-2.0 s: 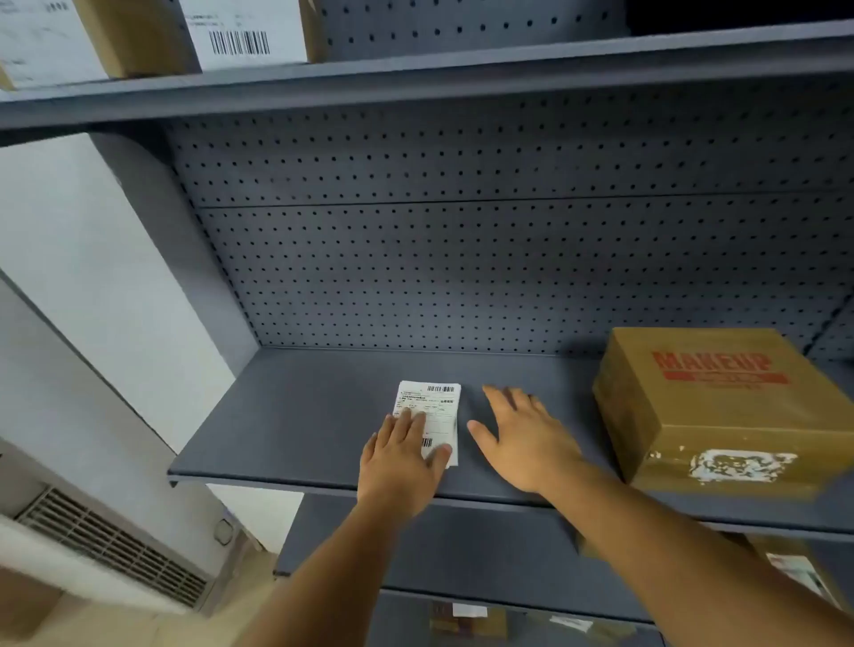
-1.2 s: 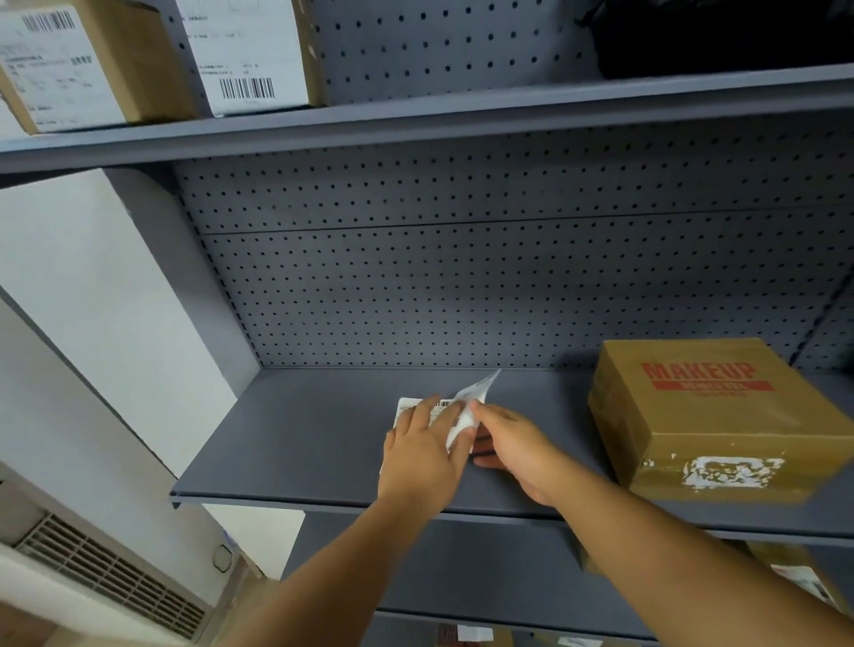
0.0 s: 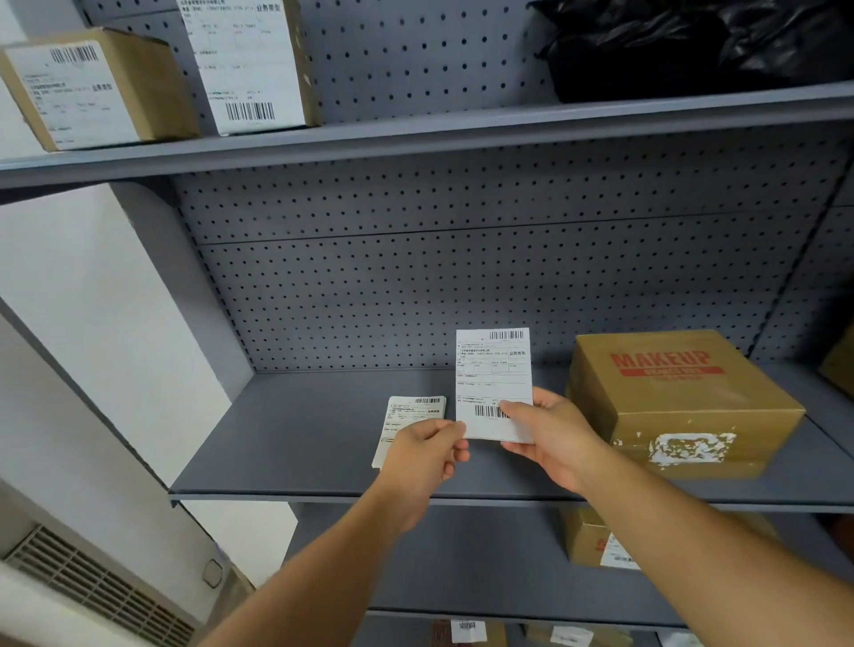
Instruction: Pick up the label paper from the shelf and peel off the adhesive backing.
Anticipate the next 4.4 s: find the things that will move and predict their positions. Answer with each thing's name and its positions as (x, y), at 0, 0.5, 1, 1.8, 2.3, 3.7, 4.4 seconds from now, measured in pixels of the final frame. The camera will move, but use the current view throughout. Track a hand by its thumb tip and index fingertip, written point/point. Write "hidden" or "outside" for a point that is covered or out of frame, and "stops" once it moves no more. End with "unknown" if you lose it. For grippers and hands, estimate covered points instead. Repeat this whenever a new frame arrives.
white printed shipping label: (494, 384) (494, 387) (502, 398) (459, 422) (457, 411) (551, 316) (544, 334)
translucent white backing paper: hidden hidden hidden hidden (475, 408) (457, 403) (447, 443)
left hand: (461, 430)/(467, 437) (463, 444)/(468, 448) (479, 439)/(489, 438) (466, 420)/(480, 427) (459, 412)/(472, 419) (408, 432)/(415, 441) (433, 426)/(425, 430)
right hand: (501, 404)/(496, 393) (502, 408)/(494, 396) (509, 419)/(502, 407) (478, 419)/(478, 425) (496, 399)/(488, 408) (610, 272)/(596, 289) (592, 292)/(582, 309)

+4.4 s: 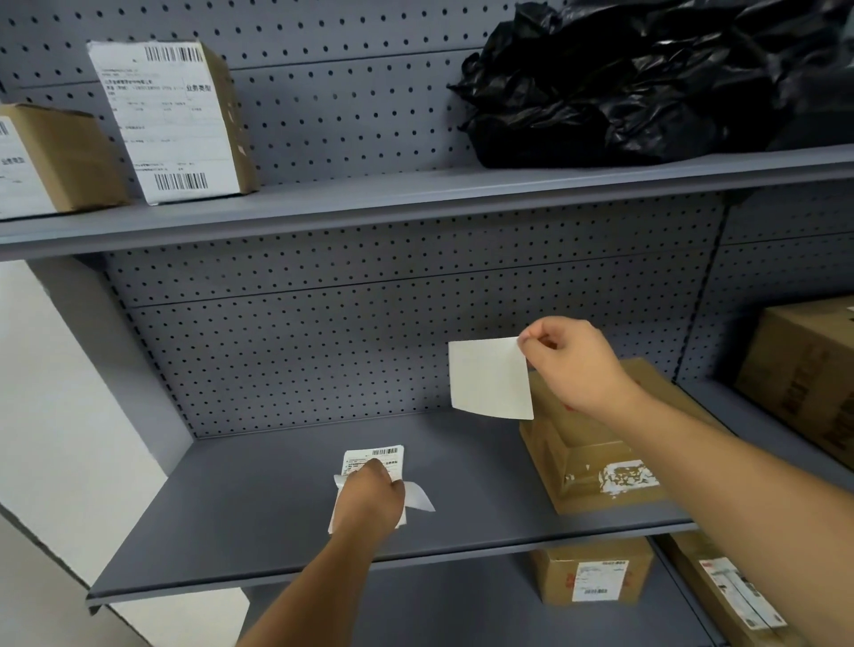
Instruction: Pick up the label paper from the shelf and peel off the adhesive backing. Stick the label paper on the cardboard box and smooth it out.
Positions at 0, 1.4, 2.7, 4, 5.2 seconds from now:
white printed shipping label: (490, 379) (580, 376) (615, 390) (619, 397) (612, 401)
translucent white backing paper: (407, 495) (374, 488) stops
left hand: (391, 480)/(383, 485) (570, 373)/(576, 360) (564, 407)/(550, 387) (567, 406)/(554, 385) (576, 373)/(567, 374)
right hand: (529, 336)/(522, 353) (617, 357)/(611, 376) (641, 377)/(641, 387) (640, 379)/(659, 383) (632, 372)/(616, 372)

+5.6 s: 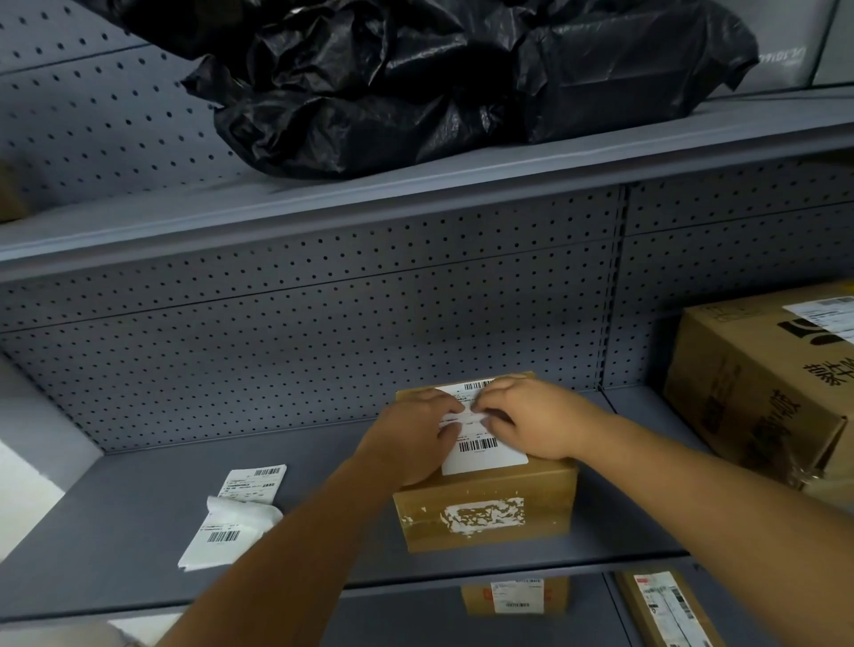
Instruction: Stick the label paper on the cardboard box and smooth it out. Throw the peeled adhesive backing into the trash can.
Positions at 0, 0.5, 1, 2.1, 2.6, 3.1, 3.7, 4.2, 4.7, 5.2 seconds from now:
translucent white backing paper: (246, 512) (246, 512) (246, 512) (246, 512) (246, 512) (246, 512) (246, 512) (246, 512) (228, 506) (206, 518)
left hand: (457, 418)/(462, 401) (458, 429)/(464, 413) (439, 434)/(446, 420) (477, 452)/(478, 441) (435, 457)/(448, 448) (404, 440)/(409, 431) (276, 461)/(274, 440) (167, 506)/(173, 486) (134, 544)/(141, 521) (159, 539)/(171, 513)
right hand: (483, 416)/(472, 406) (488, 426)/(476, 416) (513, 429)/(495, 419) (486, 454)/(480, 444) (523, 449)/(510, 445) (488, 444)/(479, 450) (329, 451)/(337, 432) (242, 492)/(256, 472) (231, 523)/(239, 501) (225, 514)/(208, 509)

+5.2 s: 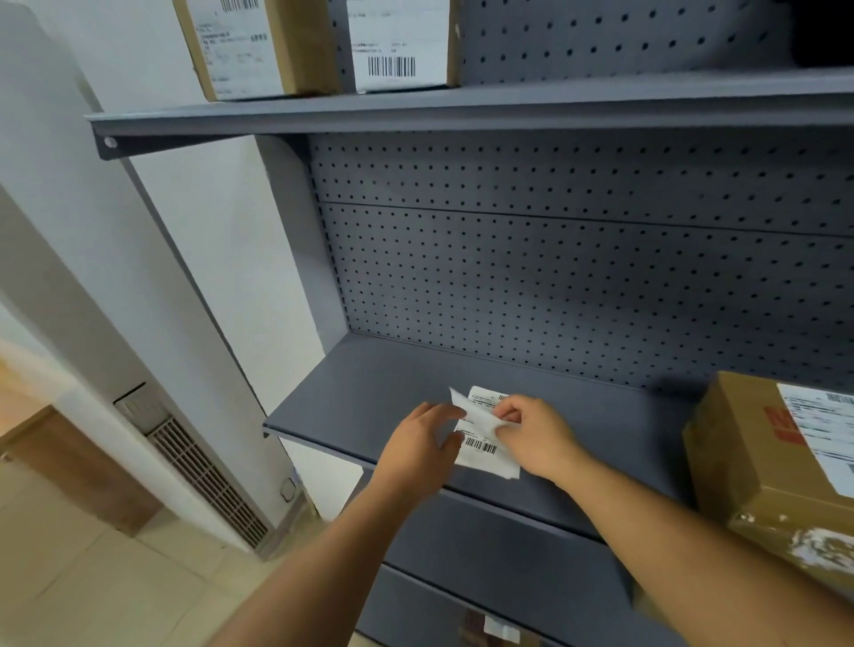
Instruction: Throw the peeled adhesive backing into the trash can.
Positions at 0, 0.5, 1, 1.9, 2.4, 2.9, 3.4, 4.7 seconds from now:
translucent white backing paper: (483, 424) (508, 439) (494, 441) (461, 440) (467, 471) (473, 579) outside outside
left hand: (459, 429)/(463, 409) (493, 441)/(491, 424) (477, 430)/(478, 431) (464, 447)/(463, 451) (478, 485)/(475, 461) (486, 582)/(485, 591) outside outside
right hand: (504, 429)/(491, 418) (507, 447)/(493, 431) (501, 441)/(498, 443) (470, 441)/(465, 438) (480, 478)/(475, 464) (482, 579)/(479, 562) (448, 629)/(439, 622) outside

